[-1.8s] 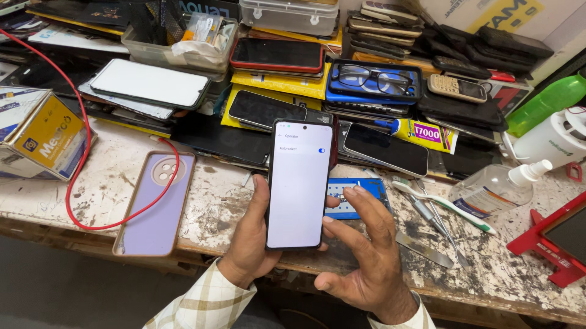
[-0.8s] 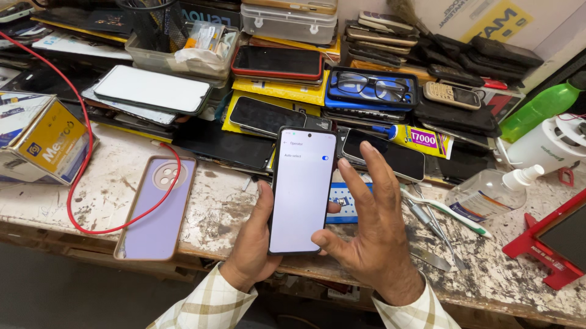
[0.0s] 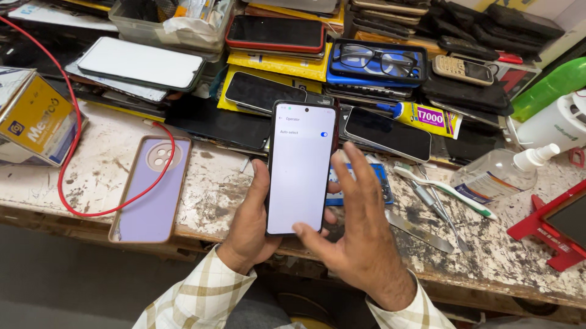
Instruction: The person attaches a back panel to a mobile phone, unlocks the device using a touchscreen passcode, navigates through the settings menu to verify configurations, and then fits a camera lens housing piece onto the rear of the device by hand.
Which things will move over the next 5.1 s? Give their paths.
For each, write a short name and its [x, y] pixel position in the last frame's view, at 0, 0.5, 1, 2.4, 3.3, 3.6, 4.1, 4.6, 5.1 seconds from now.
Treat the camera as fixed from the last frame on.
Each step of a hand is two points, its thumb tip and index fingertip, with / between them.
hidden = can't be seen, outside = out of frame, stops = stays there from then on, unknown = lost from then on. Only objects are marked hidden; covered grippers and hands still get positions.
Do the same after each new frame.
left hand: [253, 160]/[321, 158] [252, 159]/[319, 161] [253, 160]/[321, 168] [252, 161]/[320, 166] [257, 161]/[318, 169] stops
right hand: [300, 224]/[342, 156] [321, 221]/[352, 174] [308, 238]/[338, 180] [316, 236]/[337, 164] [324, 229]/[337, 173] [326, 227]/[338, 174] stops

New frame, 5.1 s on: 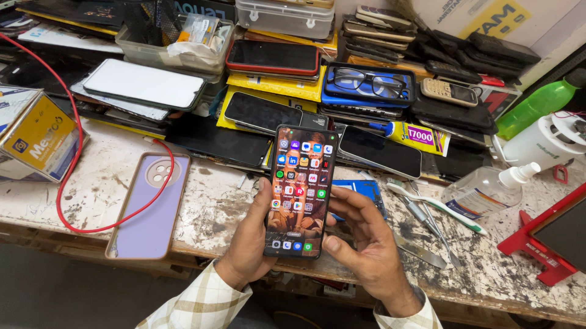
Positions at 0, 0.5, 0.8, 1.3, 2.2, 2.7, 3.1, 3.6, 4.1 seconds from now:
black smartphone: [300, 192] [300, 192] [296, 186] [293, 185] [300, 206] [298, 209] [306, 202] [276, 203] [276, 206]
left hand: [261, 179]/[317, 189] [260, 180]/[317, 191] [255, 178]/[314, 186] [253, 180]/[313, 184] [238, 145]/[306, 146] [245, 146]/[298, 159] [249, 162]/[322, 161] [225, 166]/[296, 167] [225, 171]/[296, 172]
right hand: [326, 240]/[335, 192] [326, 239]/[335, 192] [311, 250]/[330, 183] [299, 244]/[334, 173] [285, 248]/[337, 188] [285, 251]/[330, 189] [286, 247]/[351, 179] [285, 250]/[306, 203] [267, 261]/[280, 211]

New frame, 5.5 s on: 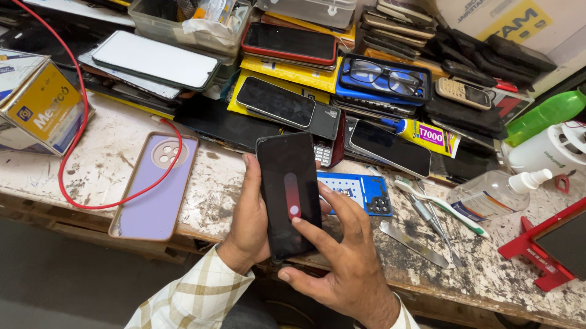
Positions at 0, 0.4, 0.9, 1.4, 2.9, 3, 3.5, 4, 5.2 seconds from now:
black smartphone: [290, 196] [289, 193] [309, 178] [297, 192] [333, 240] stops
dark green phone back panel: hidden hidden hidden [299, 192] [334, 241] [333, 241] [336, 242] [336, 240] [331, 244]
left hand: [243, 156]/[311, 162] [239, 150]/[311, 156] [299, 165]/[297, 144] [288, 159]/[316, 149] [300, 187]/[361, 199] [300, 188]/[361, 201] [304, 191]/[361, 202] [304, 191]/[361, 203] [303, 186]/[363, 207]
right hand: [280, 271]/[296, 221] [322, 244]/[337, 218] [328, 244]/[333, 210] [366, 250]/[371, 233] [392, 198]/[392, 189] [387, 195]/[388, 188] [383, 189]/[386, 183] [380, 188]/[384, 182] [380, 200]/[380, 201]

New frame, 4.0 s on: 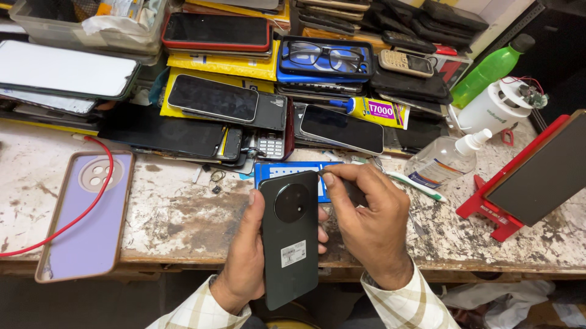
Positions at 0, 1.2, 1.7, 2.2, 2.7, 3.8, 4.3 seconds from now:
black smartphone: [289, 239] [286, 243] [290, 244] [287, 245] [289, 243] [298, 204] [306, 180]
dark green phone back panel: [291, 239] [286, 244] [290, 245] [289, 246] [292, 245] [302, 205] [308, 181]
left hand: [250, 192]/[314, 195] [248, 187]/[316, 200] [252, 189]/[318, 202] [252, 189]/[318, 203] [254, 188]/[318, 203] [261, 149]/[321, 159] [265, 129]/[323, 143]
right hand: [328, 177]/[331, 170] [331, 190]/[332, 190] [323, 197]/[332, 192] [324, 198]/[328, 197] [324, 196]/[325, 196] [327, 199]/[327, 199] [330, 204]/[330, 204]

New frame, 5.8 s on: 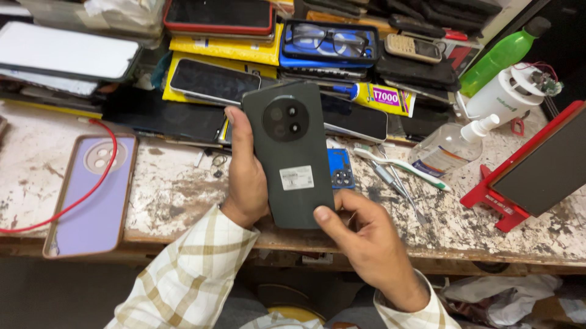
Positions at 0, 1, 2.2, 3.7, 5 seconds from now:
black smartphone: [287, 154] [305, 169] [320, 185] [320, 190] [302, 180]
dark green phone back panel: [293, 157] [309, 173] [328, 192] [333, 206] [326, 201]
left hand: [231, 111]/[303, 114] [251, 122]/[317, 127] [277, 140]/[336, 149] [300, 153]/[346, 168] [281, 170]/[332, 137]
right hand: [318, 212]/[318, 214] [321, 217]/[307, 205] [319, 205]/[313, 204] [328, 192]/[331, 164] [322, 185]/[316, 170]

